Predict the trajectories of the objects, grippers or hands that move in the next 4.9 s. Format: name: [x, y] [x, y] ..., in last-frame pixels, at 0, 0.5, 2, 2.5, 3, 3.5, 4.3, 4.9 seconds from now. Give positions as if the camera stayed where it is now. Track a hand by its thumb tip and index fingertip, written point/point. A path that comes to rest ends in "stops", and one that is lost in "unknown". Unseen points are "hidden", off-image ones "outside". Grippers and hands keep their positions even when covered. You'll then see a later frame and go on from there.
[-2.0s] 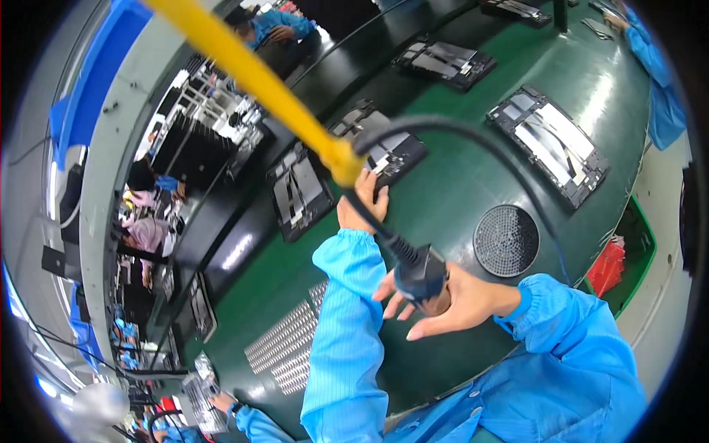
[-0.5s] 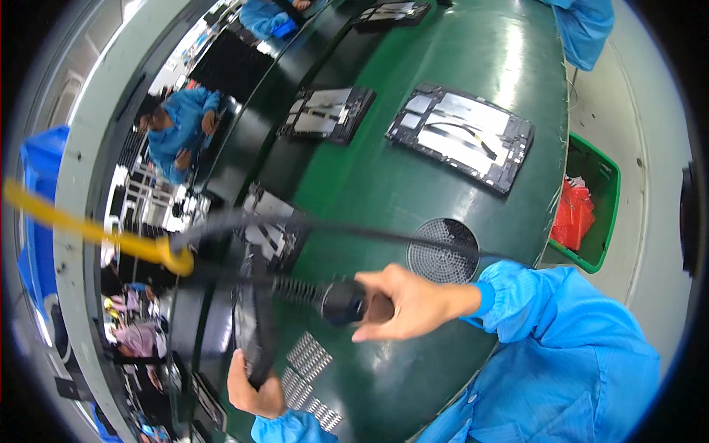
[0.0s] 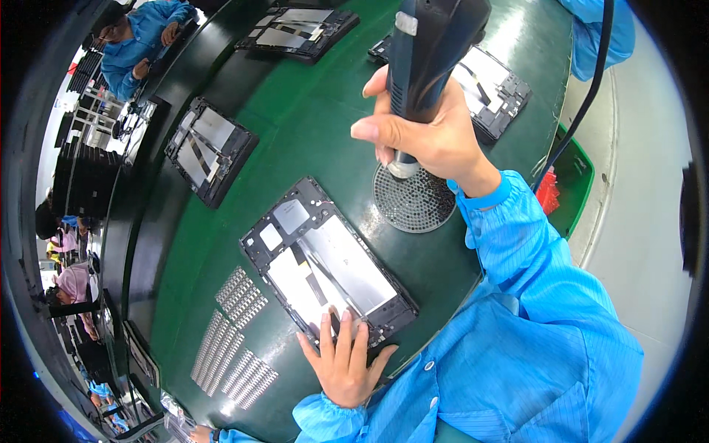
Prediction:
black corded electric screwdriver: [427, 66] [398, 76] [424, 95] [430, 98] [426, 104] [425, 104] [427, 115] [253, 226]
open black tablet chassis: [328, 266] [332, 259] [319, 262] [319, 262] [319, 262] [319, 262] [325, 262] [360, 264]
small sheet of metal clips: [240, 297] [240, 297] [240, 297] [256, 295] [268, 309] [262, 313] [251, 320] [251, 320]
left hand: [388, 354]/[361, 328] [383, 335]/[366, 315] [242, 312]/[233, 301] [236, 312]/[224, 305] [241, 317]/[233, 315] [286, 287]/[283, 281] [283, 275]/[244, 236] [317, 258]/[272, 220]
right hand: [357, 134]/[369, 93] [341, 140]/[351, 104] [378, 130]/[375, 87] [384, 135]/[381, 90] [384, 138]/[378, 93] [382, 142]/[377, 99] [383, 151]/[378, 103] [246, 300]/[225, 269]

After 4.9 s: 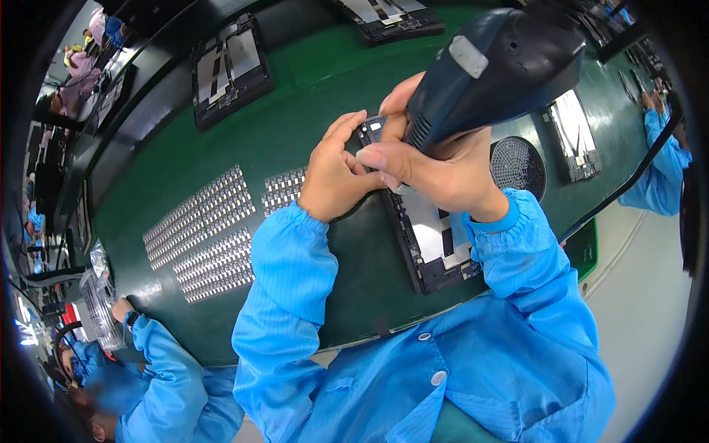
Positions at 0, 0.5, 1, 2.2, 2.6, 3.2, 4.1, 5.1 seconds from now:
black corded electric screwdriver: [476, 89] [469, 90] [467, 124] [573, 107] [584, 111] [518, 81] [487, 88] [438, 82]
open black tablet chassis: [430, 205] [429, 201] [428, 199] [431, 191] [429, 192] [421, 203] [322, 24] [322, 24]
left hand: [385, 177]/[365, 116] [387, 176]/[362, 114] [382, 175]/[364, 116] [373, 186]/[346, 121] [368, 178]/[344, 117] [368, 173]/[357, 125] [377, 195]/[375, 180] [367, 177]/[364, 173]
right hand: [369, 153]/[383, 102] [364, 157]/[382, 104] [360, 175]/[376, 141] [513, 113]/[530, 96] [521, 114]/[534, 97] [386, 136]/[413, 80] [353, 151]/[372, 98] [340, 153]/[345, 116]

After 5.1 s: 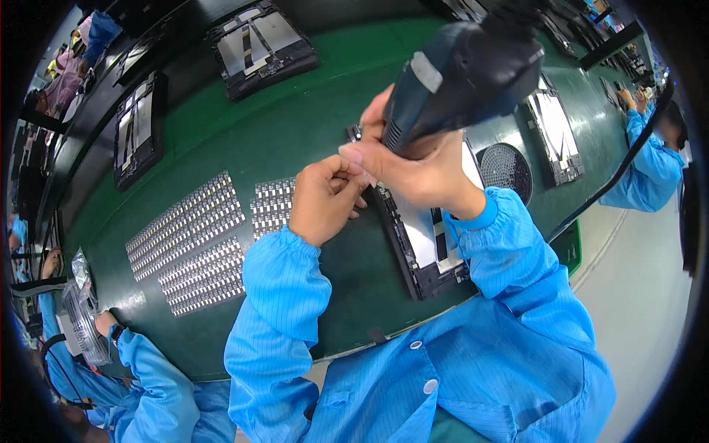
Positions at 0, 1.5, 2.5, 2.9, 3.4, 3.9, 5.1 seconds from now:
black corded electric screwdriver: [449, 89] [449, 134] [501, 76] [492, 57] [586, 128] [565, 108] [578, 135]
open black tablet chassis: [261, 49] [212, 72] [386, 217] [396, 213] [403, 199] [417, 191] [436, 193]
small sheet of metal clips: [276, 208] [276, 208] [276, 208] [276, 208] [276, 208] hidden [290, 213]
left hand: [366, 180]/[362, 177] [195, 118]/[202, 82] [368, 245]/[346, 188] [365, 229]/[336, 172] [391, 309]/[397, 256] [369, 81]/[366, 78] [271, 213]/[264, 190]
right hand: [352, 152]/[361, 116] [439, 175]/[442, 142] [454, 102]/[467, 85] [449, 80]/[459, 64] [538, 132]/[544, 119] [519, 113]/[533, 97] [553, 129]/[556, 107]

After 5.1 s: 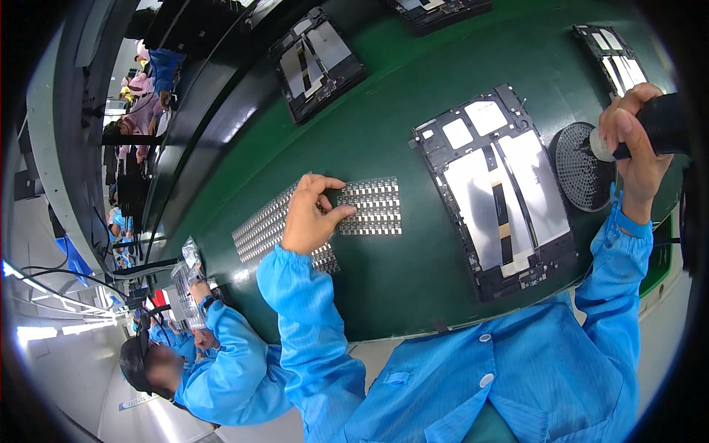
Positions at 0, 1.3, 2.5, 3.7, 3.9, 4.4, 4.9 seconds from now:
black corded electric screwdriver: [654, 126] [660, 133] [649, 169] [488, 146] [496, 128] [664, 110] [633, 78]
small sheet of metal clips: [367, 207] [380, 218] stops
left hand: [348, 209]/[340, 189] [379, 208]/[375, 203] [448, 185]/[417, 130] [445, 173]/[424, 117] [441, 176]/[422, 117] [434, 192]/[407, 126] [429, 193]/[401, 125]
right hand: [622, 116]/[624, 83] [626, 127]/[633, 92] [561, 187]/[588, 124] [398, 195]/[401, 165] [403, 187]/[407, 151] [605, 100]/[616, 83] [577, 89]/[590, 74]

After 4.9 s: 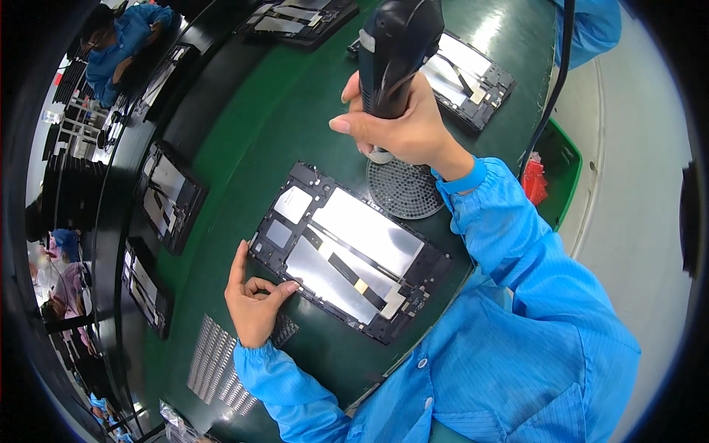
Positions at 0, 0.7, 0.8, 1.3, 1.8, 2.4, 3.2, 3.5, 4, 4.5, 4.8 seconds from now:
black corded electric screwdriver: [393, 61] [380, 89] [297, 157] [230, 232] [214, 243] [233, 249] [340, 197] [342, 193] [309, 219] [337, 172] [415, 59]
open black tablet chassis: [349, 253] [333, 263] [322, 275] [323, 286] [322, 288] [326, 290] [231, 231] [163, 193] [170, 198] stops
open black tablet chassis: [172, 196] [172, 196] [172, 196] [172, 196] [172, 196] [172, 196] [172, 196] [172, 196] [140, 259] [152, 310] [281, 281]
left hand: [294, 285]/[245, 243] [288, 276]/[249, 240] [289, 275]/[251, 240] [291, 267]/[255, 234] [292, 270]/[260, 236] [288, 263]/[253, 232] [307, 259]/[298, 245] [198, 236]/[190, 217] [157, 303]/[145, 286] [139, 365]/[127, 357] [295, 357]/[278, 343]
right hand: [338, 128]/[348, 99] [303, 178]/[300, 124] [258, 254]/[236, 210] [231, 294]/[208, 269] [223, 298]/[206, 273] [239, 303]/[217, 287] [355, 268]/[287, 176] [319, 275]/[290, 228] [304, 279]/[283, 242] [303, 269]/[292, 208] [342, 124]/[356, 91]

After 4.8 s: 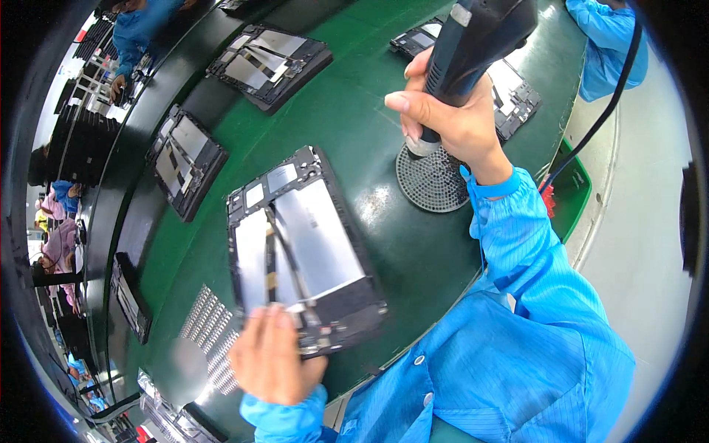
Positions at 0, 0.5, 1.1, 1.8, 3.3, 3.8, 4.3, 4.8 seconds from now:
black corded electric screwdriver: [468, 55] [447, 49] [458, 40] [482, 73] [471, 82] [474, 81] [285, 190] [269, 188]
open black tablet chassis: [299, 253] [344, 233] [353, 219] [345, 228] [345, 228] [345, 228] [364, 232] [373, 230]
left hand: [297, 336]/[284, 318] [402, 312]/[380, 291] [419, 295]/[397, 273] [327, 301]/[308, 294] [287, 256]/[283, 252] [292, 259]/[268, 241] [315, 250]/[273, 199] [319, 241]/[277, 194]
right hand: [391, 102]/[406, 75] [385, 95]/[398, 70] [400, 87]/[410, 61] [437, 82]/[439, 45] [421, 99]/[422, 58] [424, 96]/[425, 56] [256, 280]/[233, 227] [251, 268]/[230, 232]

